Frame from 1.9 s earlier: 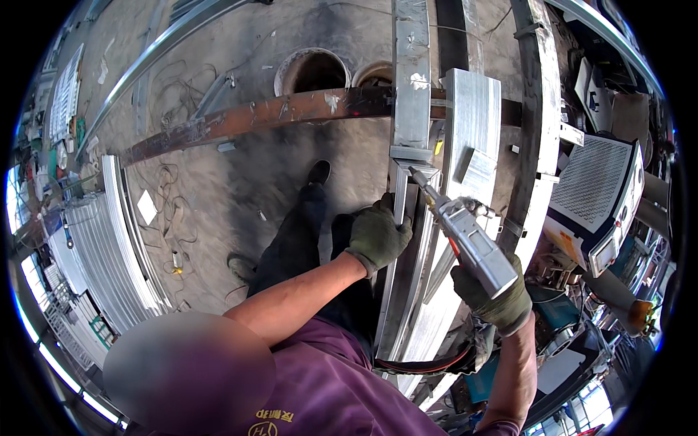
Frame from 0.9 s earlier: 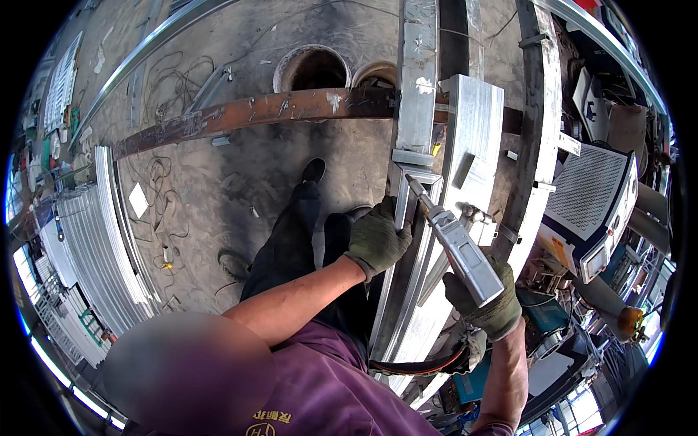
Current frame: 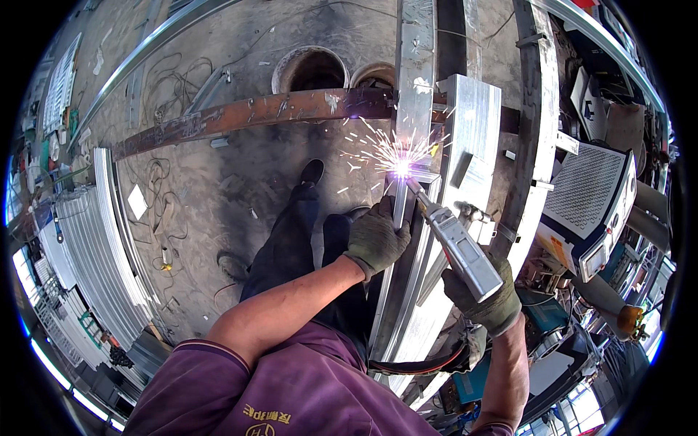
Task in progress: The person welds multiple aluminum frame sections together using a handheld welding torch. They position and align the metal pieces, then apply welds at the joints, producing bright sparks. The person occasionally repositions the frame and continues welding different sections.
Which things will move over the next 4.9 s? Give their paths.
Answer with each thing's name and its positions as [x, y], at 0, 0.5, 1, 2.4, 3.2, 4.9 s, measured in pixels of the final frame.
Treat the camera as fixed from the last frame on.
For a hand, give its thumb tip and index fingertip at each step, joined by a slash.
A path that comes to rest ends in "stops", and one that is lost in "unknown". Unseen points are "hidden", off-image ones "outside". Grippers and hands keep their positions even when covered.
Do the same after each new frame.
silver handheld welding torch: [459, 250] [460, 250] [461, 251] [468, 263] [463, 243] [459, 259]
left hand: [407, 225]/[385, 196] [407, 225]/[387, 202] [405, 223]/[391, 204] [407, 223]/[387, 202] [406, 233]/[384, 226] [407, 223]/[388, 201]

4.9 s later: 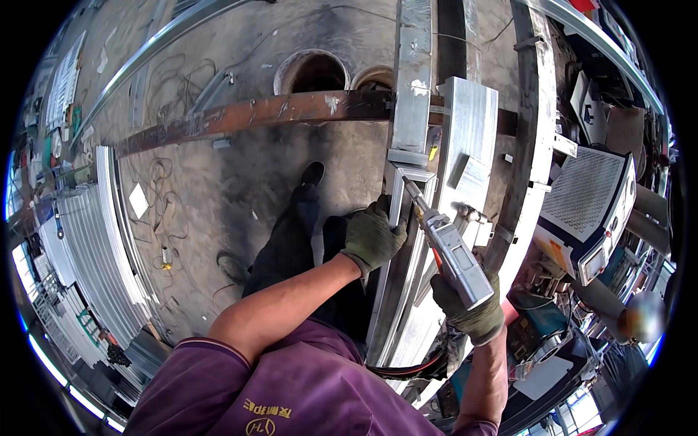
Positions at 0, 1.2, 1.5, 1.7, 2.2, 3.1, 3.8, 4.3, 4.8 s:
silver handheld welding torch: [454, 256] [449, 250] [450, 251] [450, 251] [452, 255] [454, 260] [450, 265] [468, 301] [407, 294]
left hand: [404, 222]/[386, 201] [407, 222]/[385, 203] [406, 221]/[385, 200] [406, 220]/[385, 201] [404, 224]/[384, 201] [403, 221]/[390, 202] [405, 221]/[385, 203] [379, 241]/[363, 233] [368, 268]/[358, 261]
right hand: [434, 285]/[443, 268] [431, 277]/[439, 262] [432, 278]/[439, 263] [432, 280]/[440, 266] [432, 282]/[442, 268] [435, 286]/[444, 274] [433, 290]/[444, 280] [436, 313]/[444, 309] [383, 301]/[392, 297]

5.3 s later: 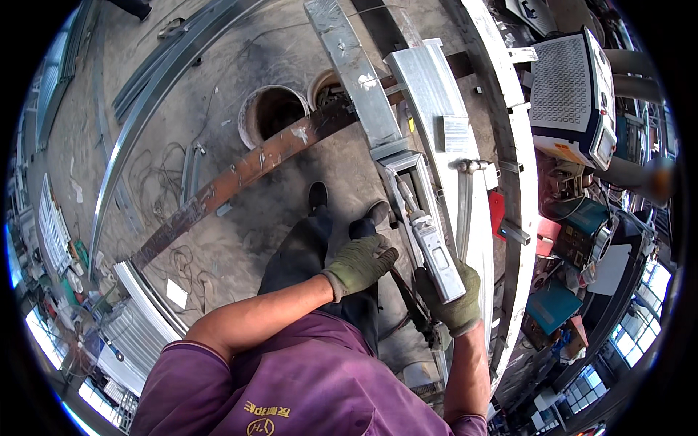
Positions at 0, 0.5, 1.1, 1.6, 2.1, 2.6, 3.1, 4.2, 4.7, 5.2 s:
silver handheld welding torch: [436, 255] [435, 254] [434, 242] [445, 225] [341, 209] [395, 248] [471, 282] [394, 269] [392, 268] [411, 247]
long narrow rectangular aluminum frame: [430, 270] [430, 270] [430, 270] [430, 270] [430, 270] [416, 301] [419, 282] [428, 340] [417, 319] [392, 296]
left hand: [393, 254]/[386, 251] [387, 252]/[378, 253] [378, 254]/[382, 247] [390, 268]/[388, 243] [359, 252]/[378, 258] [409, 307]/[410, 295] [427, 315]/[422, 304] [379, 323]/[372, 324] [388, 323]/[381, 322] [401, 301]/[392, 304]
right hand: [417, 277]/[427, 268] [416, 276]/[425, 264] [426, 272]/[432, 258] [395, 254]/[407, 223] [375, 289]/[414, 249] [423, 362]/[435, 353] [431, 353]/[434, 352] [453, 363]/[451, 361] [460, 334]/[465, 322] [462, 309]/[465, 300]

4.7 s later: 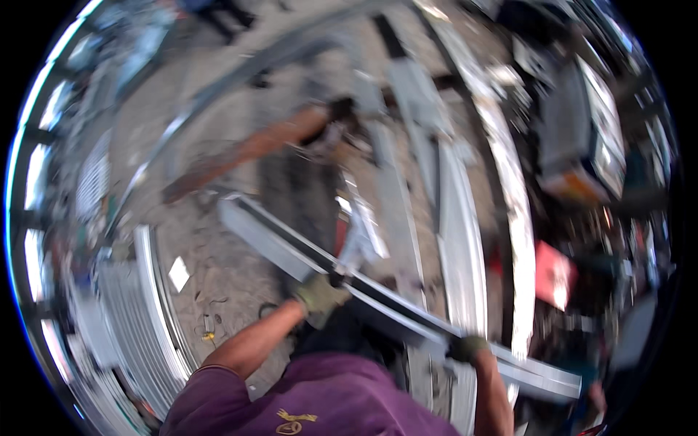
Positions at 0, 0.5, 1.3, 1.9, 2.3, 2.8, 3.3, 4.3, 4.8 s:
silver handheld welding torch: [362, 229] [380, 205] [354, 218] [373, 203] [381, 197] [384, 209] [337, 200] [280, 201] [262, 209]
long narrow rectangular aluminum frame: [387, 313] [364, 284] [346, 274] [379, 275] [378, 279] [356, 279] [311, 259] [310, 251] [313, 252]
left hand: [348, 293]/[343, 294] [367, 272]/[358, 277] [356, 285]/[346, 281] [372, 277]/[365, 268] [374, 272]/[367, 267] [375, 281]/[371, 279] [333, 289]/[332, 262] [258, 207]/[236, 191] [259, 208]/[241, 191]
right hand: [443, 358]/[451, 348] [448, 329]/[454, 323] [444, 327]/[456, 309] [467, 329]/[471, 308] [466, 333]/[465, 322] [431, 309]/[442, 290] [307, 226]/[318, 219] [271, 228]/[271, 207] [253, 233]/[254, 231]

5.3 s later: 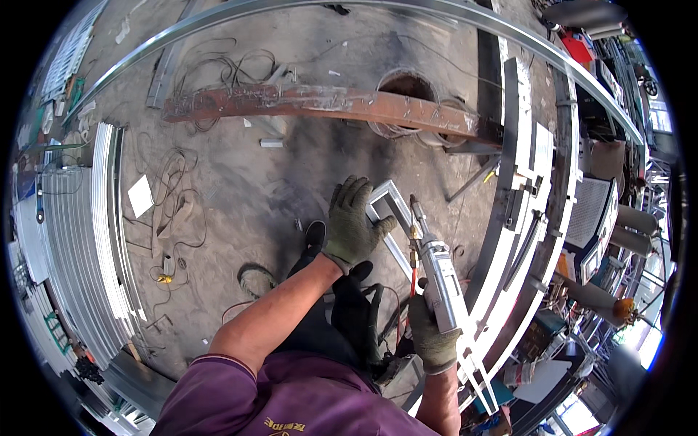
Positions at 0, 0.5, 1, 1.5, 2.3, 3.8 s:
silver handheld welding torch: [441, 281] [421, 279] [415, 281] [410, 276] stops
right hand: [416, 301]/[425, 281] [394, 291]/[398, 282] [388, 292]/[393, 274] [382, 289]/[389, 278] [380, 290]/[388, 276] [379, 290]/[385, 272]

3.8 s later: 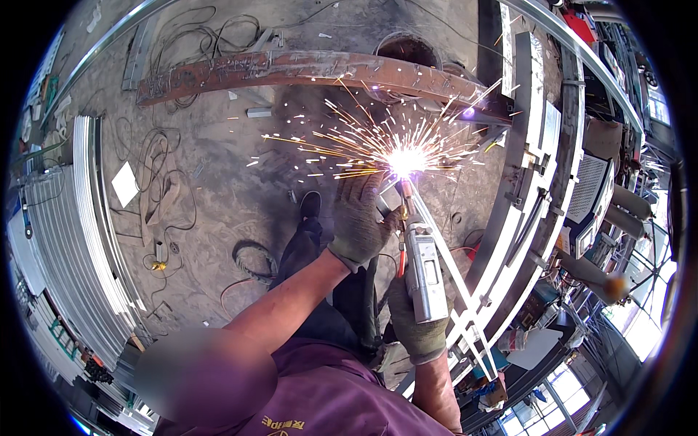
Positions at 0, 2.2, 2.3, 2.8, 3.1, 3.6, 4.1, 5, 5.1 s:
silver handheld welding torch: [423, 269] [454, 282] [468, 287] [414, 314] [347, 297] [320, 281] [303, 267] [302, 259] [302, 259]
left hand: [402, 204]/[384, 171] [374, 211]/[353, 173] [363, 231]/[353, 207] [336, 258]/[330, 254] [313, 241]/[315, 238] [259, 274]/[264, 284] [249, 248]/[251, 266] [245, 237]/[246, 252] [244, 238]/[246, 253]
right hand: [397, 282]/[402, 263] [423, 299]/[427, 292] [437, 297]/[440, 293] [378, 308]/[381, 305] [309, 288]/[321, 283] [284, 264]/[291, 262] [267, 244]/[276, 245] [270, 233]/[279, 236] [268, 233]/[276, 235]

